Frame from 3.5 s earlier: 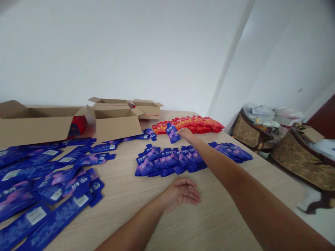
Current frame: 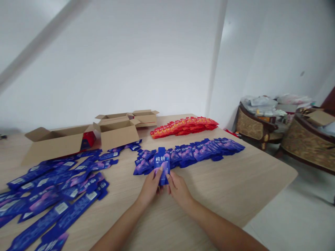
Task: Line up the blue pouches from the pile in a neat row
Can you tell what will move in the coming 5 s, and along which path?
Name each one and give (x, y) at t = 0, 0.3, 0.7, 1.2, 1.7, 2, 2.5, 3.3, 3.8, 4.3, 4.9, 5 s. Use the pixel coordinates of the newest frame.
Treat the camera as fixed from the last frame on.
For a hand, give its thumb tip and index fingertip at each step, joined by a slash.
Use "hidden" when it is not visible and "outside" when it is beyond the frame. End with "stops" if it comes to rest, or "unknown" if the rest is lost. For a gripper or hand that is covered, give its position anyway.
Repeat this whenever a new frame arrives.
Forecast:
blue pouch: (162, 165) (167, 157) (181, 149) (182, 155) (183, 156) (183, 156) (183, 156) (183, 156) (183, 156) (183, 156) hidden hidden
blue pouch: (135, 146) (135, 146) (135, 146) (135, 146) (135, 146) (135, 146) (135, 146) (135, 146) (134, 146) (111, 170) (158, 155) (160, 157)
left hand: (163, 167)/(164, 177) (172, 166)/(170, 170) (153, 159)/(153, 156) (139, 158)/(140, 154) (149, 159)/(150, 153) (142, 158)/(148, 153) (141, 173)/(150, 160) (133, 149)/(132, 145) (138, 148)/(135, 143) (110, 174)/(116, 167) (153, 158)/(155, 160) (159, 161)/(158, 162)
right hand: (167, 174)/(165, 181) (172, 167)/(172, 174) (186, 150)/(189, 157) (187, 154)/(190, 163) (189, 156)/(191, 164) (191, 159)/(193, 167) (190, 167)/(190, 174) (157, 176)/(157, 180) (156, 175)/(156, 179) (155, 179)/(157, 184) (159, 168)/(155, 167) (167, 160)/(164, 162)

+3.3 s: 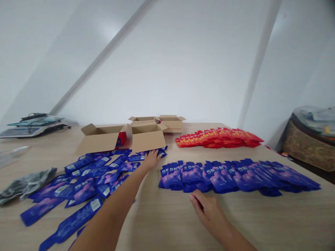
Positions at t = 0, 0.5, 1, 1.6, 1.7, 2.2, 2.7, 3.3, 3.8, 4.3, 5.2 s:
blue pouch: (161, 153) (161, 152) (139, 174) (196, 174) (197, 176) (202, 178) (200, 176) (247, 176) (245, 175) (241, 176) (241, 176)
blue pouch: hidden hidden hidden hidden hidden hidden hidden hidden hidden (132, 174) (136, 168)
left hand: (161, 155)/(159, 151) (164, 154)/(161, 149) (138, 178)/(143, 172) (190, 176)/(190, 178) (197, 181)/(194, 181) (198, 184)/(196, 191) (198, 185)/(196, 193) (202, 192)/(202, 203) (196, 194)/(195, 206) (184, 196)/(183, 207) (140, 177)/(143, 171)
right hand: (191, 198)/(190, 203) (189, 197)/(189, 202) (188, 201)/(189, 209) (196, 190)/(189, 186) (205, 182)/(200, 182) (202, 185)/(202, 193) (201, 186)/(200, 190) (254, 174)/(261, 186) (254, 175)/(254, 180) (228, 192)/(224, 196) (204, 187)/(203, 194)

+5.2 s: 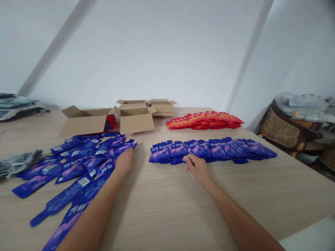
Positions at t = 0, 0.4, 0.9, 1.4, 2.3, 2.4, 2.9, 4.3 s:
blue pouch: (126, 147) (175, 153) (178, 151) (207, 145) (193, 150) (193, 150) (193, 150) hidden
blue pouch: hidden (127, 147) (127, 147) (127, 147) (126, 148) (126, 148) (132, 144) (161, 141)
left hand: (130, 154)/(133, 150) (170, 150)/(169, 154) (180, 157)/(177, 162) (188, 147)/(189, 157) (134, 156)/(132, 150) (131, 156)/(129, 149) (126, 148)/(128, 147) (163, 147)/(161, 154)
right hand: (187, 158)/(186, 164) (176, 167)/(173, 173) (182, 160)/(185, 172) (213, 148)/(216, 160) (202, 151)/(209, 165) (193, 152)/(198, 164) (181, 160)/(184, 172) (200, 147)/(196, 146)

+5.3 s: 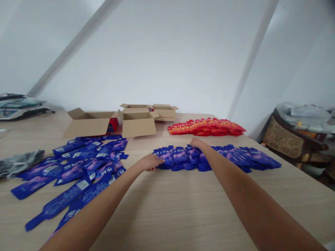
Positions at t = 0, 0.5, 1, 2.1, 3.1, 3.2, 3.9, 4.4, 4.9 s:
blue pouch: hidden hidden (120, 146) (120, 146) (116, 149) (115, 149) (134, 138) (182, 156) (170, 148)
left hand: (167, 161)/(157, 168) (167, 156)/(156, 168) (165, 156)/(156, 166) (196, 167)/(192, 152) (128, 153)/(121, 146) (116, 155)/(107, 150) (127, 143)/(129, 147) (189, 170)/(185, 173) (172, 153)/(169, 161)
right hand: (188, 143)/(189, 141) (187, 144)/(188, 143) (190, 147)/(188, 147) (198, 152)/(190, 148) (194, 160)/(187, 155) (191, 162)/(184, 157) (185, 169)/(179, 165) (189, 165)/(190, 172) (193, 159)/(188, 157)

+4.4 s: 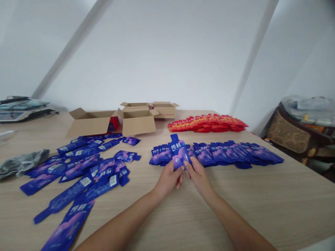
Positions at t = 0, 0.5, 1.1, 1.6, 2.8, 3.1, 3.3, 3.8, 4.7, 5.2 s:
blue pouch: (179, 153) (167, 145) (160, 155) (158, 156) (158, 156) (158, 156) (158, 156) (158, 156) hidden hidden
blue pouch: (127, 156) (127, 156) (127, 156) (130, 152) (181, 151) (185, 144) (182, 150) (181, 156) (189, 155) hidden
blue pouch: (122, 171) (122, 171) (122, 171) (122, 171) (122, 171) (122, 171) (123, 168) (126, 163) (167, 159) (177, 155)
left hand: (186, 167)/(183, 170) (169, 150)/(167, 158) (155, 152)/(151, 157) (132, 155)/(135, 152) (186, 164)/(182, 163) (163, 149)/(163, 158) (139, 158)/(138, 159) (130, 176)/(133, 166) (159, 142)/(160, 150) (169, 142)/(171, 150)
right hand: (186, 161)/(188, 168) (191, 156)/(186, 154) (187, 160)/(184, 157) (186, 161)/(182, 159) (184, 161)/(185, 163) (189, 148)/(190, 155) (188, 151)/(192, 158) (189, 152)/(192, 158) (168, 176)/(175, 150) (181, 165)/(177, 157)

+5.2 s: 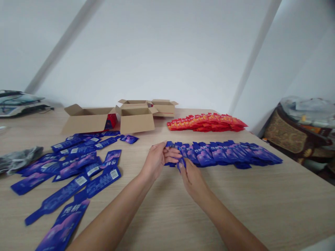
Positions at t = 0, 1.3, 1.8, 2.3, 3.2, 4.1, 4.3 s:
blue pouch: (177, 155) hidden (200, 155) stops
blue pouch: (112, 158) (112, 158) (112, 158) (124, 153) (182, 156) (218, 152) (215, 154)
left hand: (168, 141)/(170, 150) (171, 152)/(168, 161) (168, 153)/(166, 162) (126, 160)/(127, 156) (175, 151)/(176, 161) (183, 158)/(186, 164) (193, 173)/(197, 177)

